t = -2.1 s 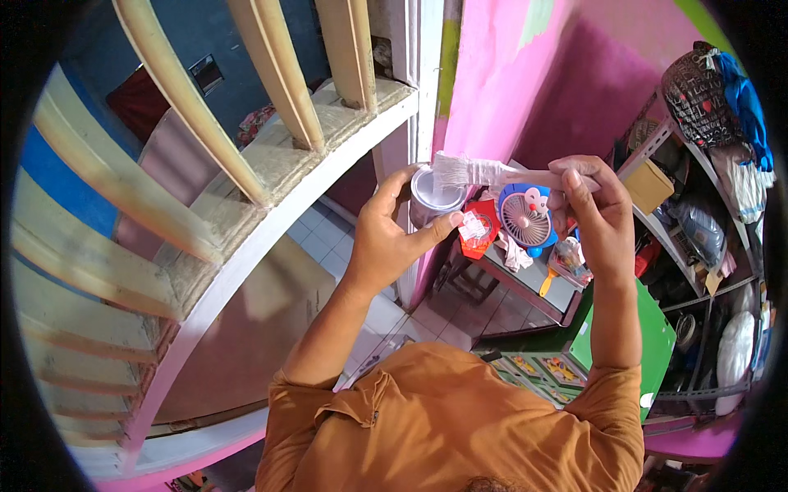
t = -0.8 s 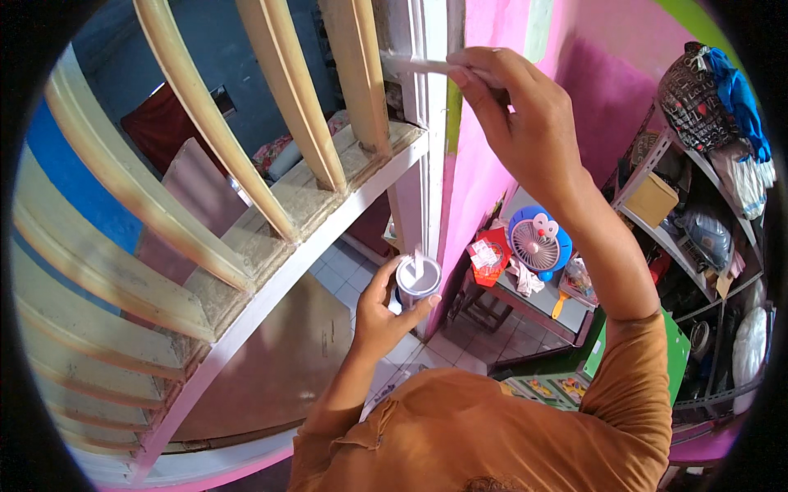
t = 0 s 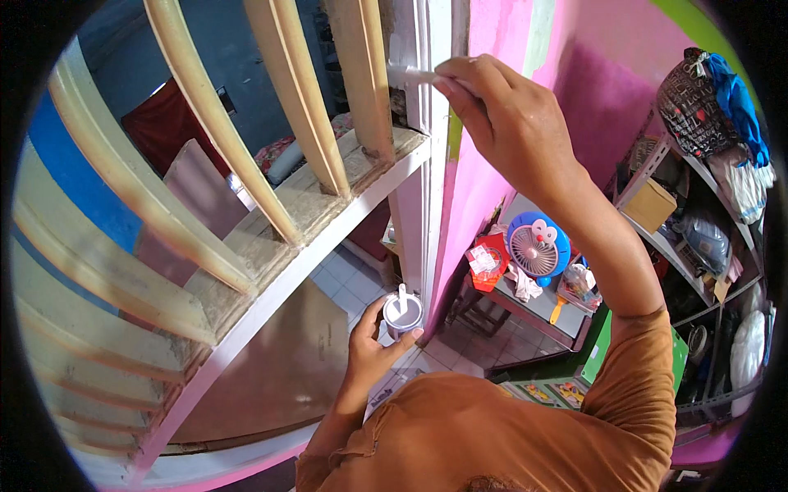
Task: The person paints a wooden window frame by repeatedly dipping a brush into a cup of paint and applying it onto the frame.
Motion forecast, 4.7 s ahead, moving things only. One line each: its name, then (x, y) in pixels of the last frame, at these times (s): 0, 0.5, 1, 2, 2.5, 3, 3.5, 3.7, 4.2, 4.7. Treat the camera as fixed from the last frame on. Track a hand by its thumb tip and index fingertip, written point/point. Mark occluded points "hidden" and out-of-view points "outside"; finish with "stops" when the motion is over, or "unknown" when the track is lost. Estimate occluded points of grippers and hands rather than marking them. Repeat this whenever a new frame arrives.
small plastic paint cup with stirrer: (403, 316) (398, 321) (396, 321) (391, 325) (393, 324) (387, 325) (377, 326) stops
paintbrush: (425, 77) (424, 34) (425, 38) outside outside outside outside outside outside (389, 57)
left hand: (419, 331)/(395, 295) (414, 334)/(388, 299) (412, 336)/(389, 302) (408, 337)/(383, 304) (410, 338)/(385, 304) (402, 339)/(377, 306) (395, 341)/(371, 310) stops
right hand: (441, 89)/(454, 82) (451, 53)/(458, 40) (448, 56)/(471, 47) outside outside outside outside outside (398, 5)/outside (419, 84)/(424, 74)

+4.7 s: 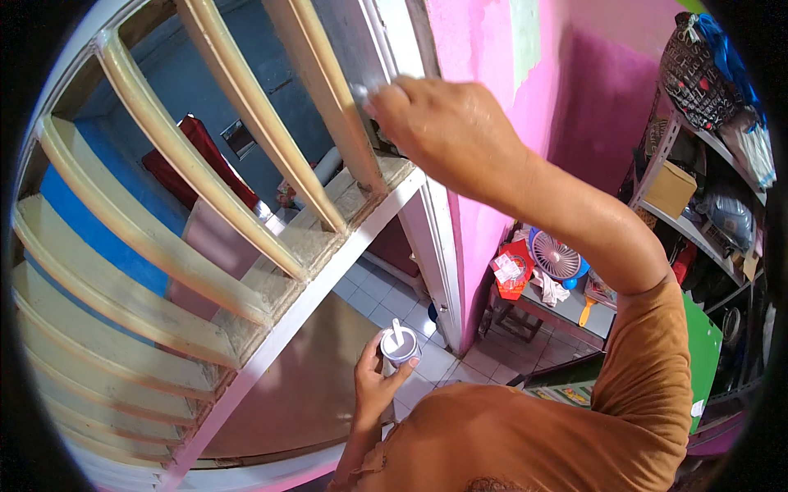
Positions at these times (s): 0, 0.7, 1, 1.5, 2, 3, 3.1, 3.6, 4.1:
paintbrush: (363, 97) (341, 48) (341, 29) (346, 39) (352, 49) (377, 99) (380, 129) stops
right hand: (397, 118)/(399, 107) (368, 81)/(372, 67) (356, 62)/(368, 57) outside (365, 88)/(374, 84) (389, 125)/(390, 113) (396, 152)/(396, 139) (402, 145)/(409, 140) (407, 141)/(411, 137)

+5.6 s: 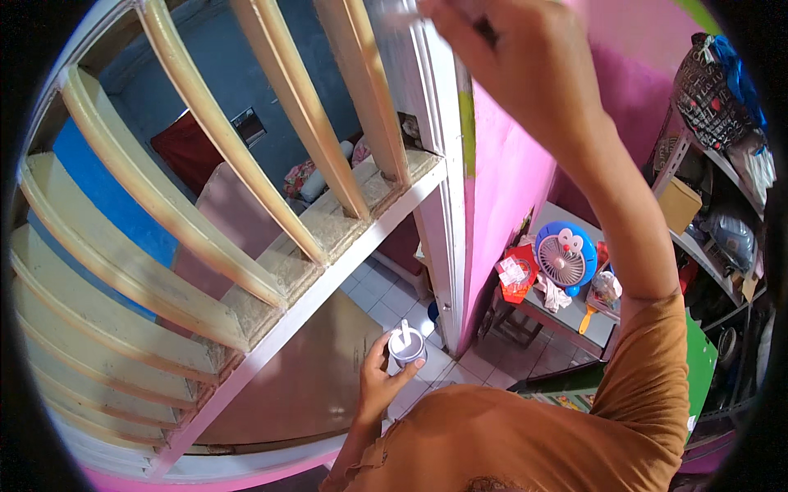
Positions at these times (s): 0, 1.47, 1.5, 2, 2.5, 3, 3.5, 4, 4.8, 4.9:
paintbrush: (416, 14) (392, 0) outside outside outside outside outside (491, 114) (492, 222) (488, 217)
right hand: (438, 12)/(453, 15) (416, 11)/(423, 12) outside outside outside outside outside (516, 125)/(518, 103) (534, 238)/(525, 229) (530, 232)/(521, 225)

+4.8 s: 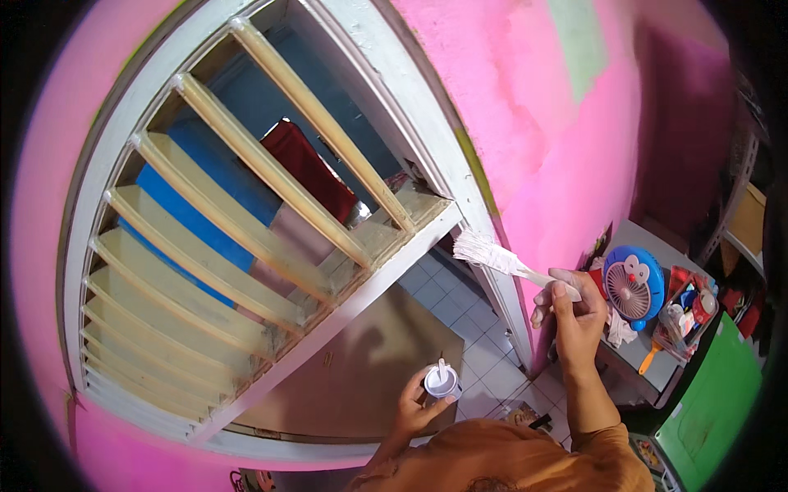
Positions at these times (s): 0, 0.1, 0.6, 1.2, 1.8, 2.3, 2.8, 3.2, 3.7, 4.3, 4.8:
small plastic paint cup with stirrer: (441, 383) (441, 385) (450, 387) (443, 379) (436, 381) (440, 382) (440, 388) (438, 388) (435, 388) (436, 381) (435, 364)
paintbrush: (512, 266) (506, 262) (414, 103) (307, 46) (339, 74) (366, 100) (260, 62) (244, 66) (298, 117) (368, 193) (416, 192)
left hand: (452, 398)/(437, 369) (451, 398)/(437, 368) (463, 401)/(445, 371) (456, 395)/(438, 365) (448, 392)/(430, 362) (451, 396)/(436, 368) (454, 400)/(441, 371) (451, 401)/(436, 371) (450, 400)/(434, 373) (449, 394)/(428, 364) (447, 380)/(427, 345)
right hand: (558, 286)/(552, 273) (551, 279)/(545, 270) (495, 150)/(472, 110) (346, 53)/(342, 32) (384, 96)/(369, 66) (400, 125)/(389, 93) (289, 75)/(267, 61) (278, 77)/(248, 62) (345, 140)/(305, 123) (417, 226)/(371, 207) (449, 221)/(418, 198)

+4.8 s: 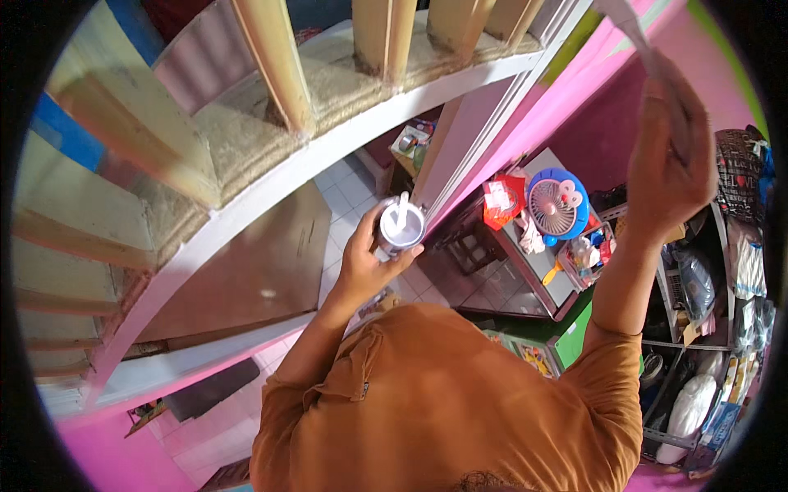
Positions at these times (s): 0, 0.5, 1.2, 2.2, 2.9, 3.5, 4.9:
small plastic paint cup with stirrer: (400, 229) (409, 231) (416, 232) (425, 222) (461, 193) (516, 145) (474, 182)
paintbrush: (645, 52) (536, 201) (477, 218) (491, 206) (531, 187) (593, 131) (611, 62)
left hand: (416, 250)/(390, 203) (425, 250)/(404, 204) (429, 256)/(414, 205) (438, 249)/(423, 194) (473, 218)/(458, 161) (537, 171)/(522, 122) (489, 207)/(479, 159)
right hand: (653, 92)/(657, 62) (581, 228)/(570, 204) (509, 222)/(502, 206) (527, 205)/(517, 200) (581, 182)/(559, 193) (638, 151)/(620, 141) (637, 98)/(640, 83)

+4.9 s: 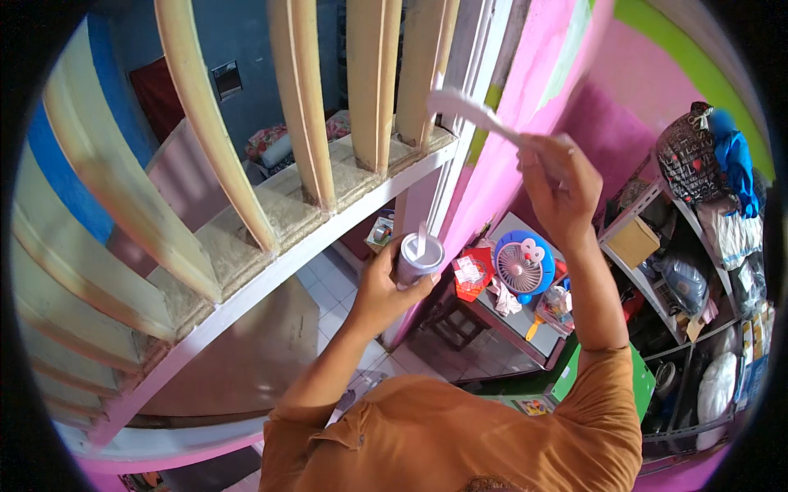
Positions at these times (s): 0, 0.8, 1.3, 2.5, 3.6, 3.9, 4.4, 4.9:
small plastic paint cup with stirrer: (419, 260) (391, 313) (379, 322) (373, 325) (369, 327) (370, 326) (377, 330) (376, 333)
paintbrush: (499, 127) (536, 18) outside (520, 21) outside outside (503, 23) (495, 55)
left hand: (434, 279)/(420, 239) (406, 332)/(389, 294) (395, 338)/(378, 305) (389, 341)/(372, 309) (385, 343)/(366, 312) (386, 341)/(368, 312) (393, 347)/(374, 317) (393, 349)/(375, 320)
right hand: (530, 147)/(528, 134) (559, 55)/(566, 36) (551, 27)/(560, 15) (538, 59)/(548, 46) (538, 25)/(542, 5) (529, 37)/(543, 12) (512, 82)/(522, 48) (503, 121)/(514, 78)

